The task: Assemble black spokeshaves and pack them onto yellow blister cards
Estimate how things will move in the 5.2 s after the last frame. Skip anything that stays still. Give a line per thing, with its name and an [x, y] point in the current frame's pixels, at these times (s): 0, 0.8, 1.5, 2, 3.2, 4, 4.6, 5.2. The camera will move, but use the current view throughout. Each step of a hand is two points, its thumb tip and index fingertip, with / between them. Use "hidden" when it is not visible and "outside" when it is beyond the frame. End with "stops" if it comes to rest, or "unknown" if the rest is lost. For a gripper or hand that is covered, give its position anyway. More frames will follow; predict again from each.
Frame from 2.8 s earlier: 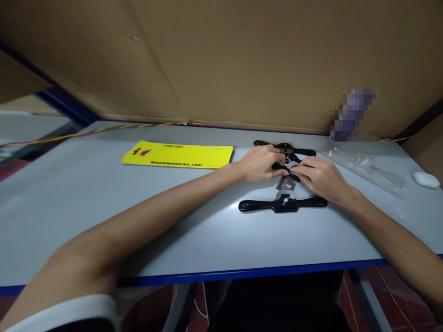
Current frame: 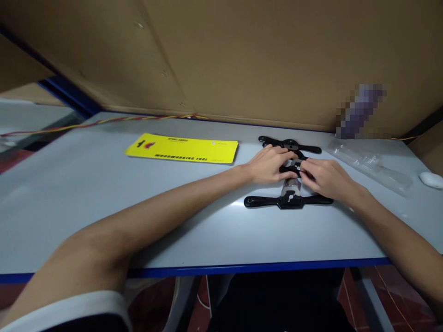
left hand: [297, 175]/[295, 161] [293, 170]/[297, 160] [292, 173]/[300, 159] [292, 173]/[292, 165] [292, 173]/[300, 160] [290, 168]/[297, 162] stops
right hand: [302, 172]/[304, 178] [301, 168]/[302, 169] [314, 173]/[303, 172] [316, 171]/[303, 167] [308, 173]/[299, 170] [305, 171]/[299, 165] [303, 172]/[306, 177] [301, 170]/[297, 166]

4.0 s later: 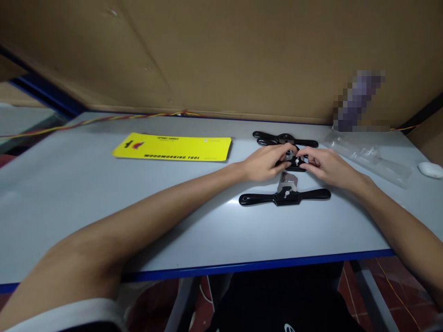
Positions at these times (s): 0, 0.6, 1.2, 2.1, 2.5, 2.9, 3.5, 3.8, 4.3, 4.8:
black spokeshave: [295, 163] [294, 163] [294, 163] [310, 159] [307, 172] [292, 177] [286, 188] stops
slotted steel blade: [286, 138] [286, 138] [286, 138] [286, 138] [286, 138] [286, 138] [286, 138] [286, 138] [300, 139] [314, 140]
black cap plate: hidden hidden hidden hidden [258, 172] [258, 172] [261, 179] [265, 171] [268, 165] [268, 165]
left hand: [287, 163]/[294, 156] [288, 163]/[293, 157] [288, 163]/[293, 156] [289, 174]/[268, 168] [271, 168]/[250, 154] [270, 157]/[253, 154] [255, 176]/[247, 159] [261, 168]/[247, 157] [273, 151]/[258, 154] [284, 157]/[289, 150]
right hand: [301, 165]/[295, 160] [300, 167]/[303, 172] [298, 164]/[293, 161] [308, 169]/[313, 169] [309, 178]/[310, 177] [295, 183]/[293, 183] [296, 165]/[295, 168] [307, 143]/[321, 140] [292, 144]/[289, 145] [316, 136]/[314, 143]

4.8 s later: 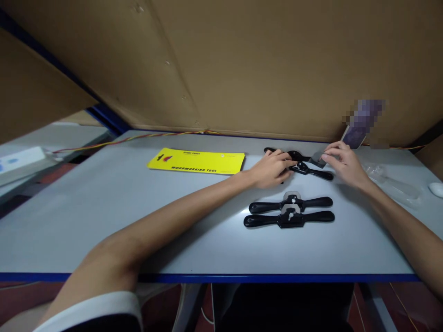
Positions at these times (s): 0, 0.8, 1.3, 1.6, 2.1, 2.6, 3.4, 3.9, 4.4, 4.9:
slotted steel blade: [319, 158] [313, 161] [304, 169] stops
black cap plate: [276, 179] [276, 179] [276, 179] [276, 179] [276, 179] [276, 178] [294, 165] [300, 166] [299, 190] [299, 190]
small silver screw: hidden [298, 165] [293, 154] [293, 153] [302, 167] [314, 159] [312, 165] [320, 158] [314, 166] hidden
left hand: [291, 172]/[296, 165] [296, 167]/[295, 168] [294, 157]/[290, 156] [295, 156]/[290, 156] [302, 171]/[299, 170] [271, 186]/[271, 177] [298, 167]/[297, 162] [305, 169]/[307, 169] [293, 173]/[297, 174] [297, 170]/[301, 174]
right hand: [321, 154]/[320, 160] [316, 158]/[313, 165] [310, 165]/[307, 167] [310, 165]/[306, 167] [303, 173]/[301, 164] [318, 157]/[316, 160] [314, 167]/[309, 165] [319, 161]/[315, 159] [315, 168]/[314, 168] [308, 190]/[306, 191]

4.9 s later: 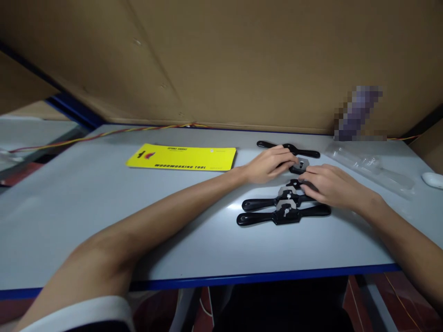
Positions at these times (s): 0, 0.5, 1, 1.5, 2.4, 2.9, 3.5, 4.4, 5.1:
black cap plate: [295, 184] [294, 173] [302, 159] [302, 165] [302, 169] [301, 169] [298, 168] hidden [298, 168]
small silver screw: hidden hidden hidden hidden [313, 154] [310, 157] [299, 163] hidden [301, 165]
left hand: [292, 163]/[296, 167] [283, 155]/[274, 163] [291, 164]/[291, 160] [290, 165]/[291, 165] [292, 170]/[297, 166] [294, 168]/[300, 159] [295, 167]/[299, 160] [295, 169]/[299, 158] [297, 173]/[299, 158]
right hand: [304, 184]/[301, 186] [302, 177]/[301, 183] [301, 164]/[306, 174] [303, 168]/[297, 162] [313, 159]/[305, 150] [312, 159]/[304, 153] [305, 167]/[297, 167] [300, 168]/[303, 167] [310, 169]/[300, 167]

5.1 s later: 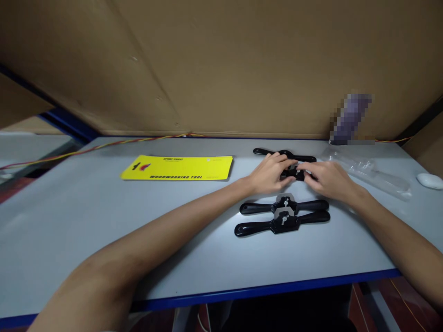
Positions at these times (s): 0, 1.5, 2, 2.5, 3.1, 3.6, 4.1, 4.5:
black spokeshave: [296, 172] [296, 172] [297, 172] [297, 171] [293, 171] [292, 170] [298, 171] [288, 190]
left hand: [294, 178]/[296, 164] [294, 177]/[297, 163] [291, 171]/[297, 163] [291, 171]/[296, 164] [292, 177]/[296, 164] [289, 176]/[295, 165] [296, 176]/[299, 165] [260, 162]/[246, 164]
right hand: [307, 174]/[298, 172] [309, 179]/[295, 175] [306, 174]/[301, 174] [305, 172]/[298, 171] [298, 171]/[299, 168] [298, 169]/[299, 168] [297, 169]/[297, 164] [287, 175]/[293, 187]

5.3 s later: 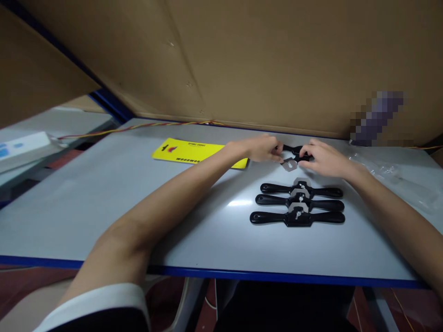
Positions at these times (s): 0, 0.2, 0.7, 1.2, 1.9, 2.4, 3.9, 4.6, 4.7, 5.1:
black spokeshave: [298, 150] [298, 150] [301, 151] [303, 153] [303, 153] [304, 155] [302, 161] stops
slotted steel blade: [289, 165] [291, 165] [287, 162] [304, 141] [306, 137] [305, 145] [300, 154] [302, 152] [302, 152] hidden
black cap plate: [305, 158] [302, 159] [310, 149] [322, 132] [321, 132] [306, 150] [303, 161] stops
left hand: [282, 162]/[275, 158] [283, 167]/[281, 159] [286, 173]/[283, 158] [301, 143]/[303, 134] [302, 139]/[306, 134] [301, 143]/[309, 142] [293, 161]/[289, 162] [300, 155]/[300, 149] [302, 154]/[301, 149] [306, 147]/[303, 152]
right hand: [301, 162]/[301, 159] [300, 166]/[304, 165] [309, 148]/[306, 155] [325, 128]/[319, 134] [324, 130]/[320, 135] [309, 146]/[306, 151] [307, 157]/[303, 152] [309, 151]/[306, 153] stops

